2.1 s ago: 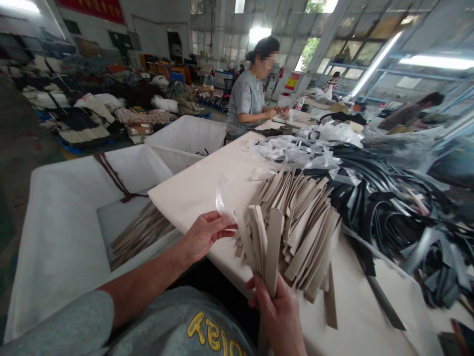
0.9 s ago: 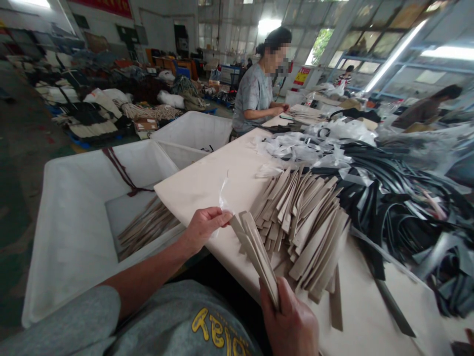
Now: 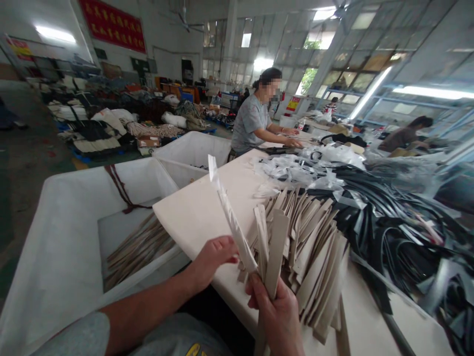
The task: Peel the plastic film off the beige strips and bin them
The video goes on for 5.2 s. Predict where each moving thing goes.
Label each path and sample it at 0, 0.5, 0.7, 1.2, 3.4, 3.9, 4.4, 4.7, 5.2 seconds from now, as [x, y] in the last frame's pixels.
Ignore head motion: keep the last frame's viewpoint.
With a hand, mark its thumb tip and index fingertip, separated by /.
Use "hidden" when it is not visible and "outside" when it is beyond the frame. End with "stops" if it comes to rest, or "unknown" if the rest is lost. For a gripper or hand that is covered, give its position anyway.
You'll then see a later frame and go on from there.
bunch of beige strips: [270, 265] [261, 262] [266, 261] [247, 268] hidden hidden [404, 323] [300, 229] [283, 239]
clear plastic sleeve: [227, 206] [232, 234] [241, 252] [226, 248] hidden hidden hidden hidden hidden
clear plastic sleeve: hidden hidden hidden hidden hidden [260, 192] [247, 206] [273, 237] [260, 244]
left hand: [241, 243]/[246, 245] [228, 218]/[233, 216] [236, 231]/[246, 239] [220, 211]/[224, 211] [270, 209]/[268, 211] [261, 191]/[258, 192] [263, 195]/[260, 197] [278, 238]/[275, 237] [253, 245]/[250, 251]
right hand: [251, 272]/[250, 288] [246, 272]/[244, 285] [248, 267]/[246, 277] [233, 274]/[231, 284] unknown

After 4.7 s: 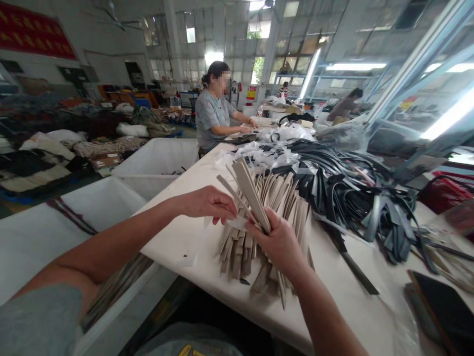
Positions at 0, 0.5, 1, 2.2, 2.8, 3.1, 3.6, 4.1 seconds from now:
bunch of beige strips: [256, 208] [249, 220] [259, 249] [247, 268] [238, 255] [237, 253] [234, 252] [230, 252]
clear plastic sleeve: [234, 222] [230, 232] [195, 221] [205, 224] [209, 219] [213, 228] [212, 232] [211, 240]
left hand: [236, 221]/[236, 222] [223, 235]/[223, 241] [205, 215]/[205, 220] [214, 228]/[216, 230] [213, 230]/[219, 220] [220, 235]/[229, 240] [205, 218]/[211, 212] [205, 219]/[214, 224]
right hand: [249, 226]/[248, 221] [233, 227]/[238, 224] [254, 248]/[246, 267] [236, 279]/[233, 271] [228, 261]/[226, 281] [227, 259]/[225, 275] [225, 258]/[223, 276] [221, 257]/[219, 275]

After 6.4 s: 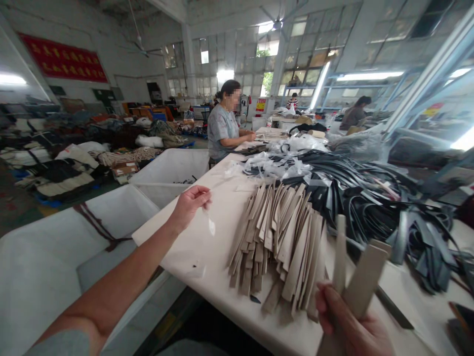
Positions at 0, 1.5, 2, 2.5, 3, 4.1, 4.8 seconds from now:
bunch of beige strips: [354, 292] [253, 239] [276, 267] [259, 287] [253, 282] [255, 271] [248, 269]
clear plastic sleeve: [208, 212] [236, 252] [213, 237] [215, 231] [216, 234] [226, 242] [227, 261]
left hand: [212, 195]/[210, 194] [240, 276]/[241, 277] [217, 234]/[218, 236] [215, 229]/[219, 229] [222, 240]/[226, 240] [221, 232]/[228, 228] [221, 239]/[228, 234]
right hand: [309, 283]/[304, 283] [238, 239]/[241, 247] [264, 266]/[259, 278] [257, 301]/[259, 320] [249, 297]/[251, 312] [241, 279]/[240, 303] [234, 274]/[233, 301]

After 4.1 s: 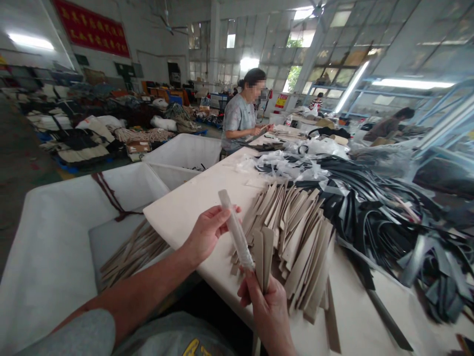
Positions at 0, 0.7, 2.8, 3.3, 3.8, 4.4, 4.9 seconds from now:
bunch of beige strips: [260, 265] [254, 262] hidden hidden hidden [269, 222] [272, 219]
clear plastic sleeve: [237, 232] [236, 251] hidden hidden hidden hidden hidden
clear plastic sleeve: hidden hidden hidden [243, 188] [224, 228] [226, 266] [231, 250]
left hand: [235, 222]/[240, 219] [233, 228]/[239, 226] [253, 183]/[250, 180] [247, 183]/[245, 184] [229, 192]/[226, 193] [241, 239]/[242, 237] [224, 269]/[231, 268]

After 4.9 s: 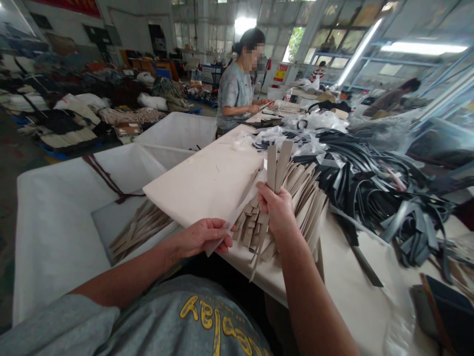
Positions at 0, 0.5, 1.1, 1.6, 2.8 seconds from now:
bunch of beige strips: [273, 186] [257, 213] [252, 210] [244, 203] [243, 232]
clear plastic sleeve: [234, 216] [228, 192] [227, 204] [229, 203] [213, 176]
left hand: [228, 232]/[234, 232] [229, 216]/[226, 225] [234, 217]/[231, 223] [234, 223]/[233, 230] [227, 200]/[229, 205]
right hand: [257, 182]/[261, 192] [244, 198]/[240, 208] [233, 207]/[236, 218] [235, 204]/[236, 216] [237, 232]/[230, 240]

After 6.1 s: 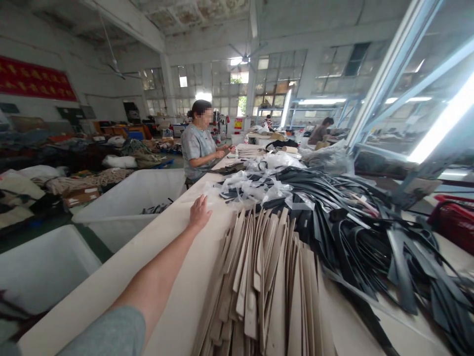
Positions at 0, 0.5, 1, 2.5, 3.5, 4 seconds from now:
clear plastic sleeve: hidden [206, 220] [186, 290] outside [153, 320] outside
left hand: [209, 211]/[206, 197] [206, 220]/[206, 220] [174, 296]/[174, 290] outside outside/[180, 351] outside

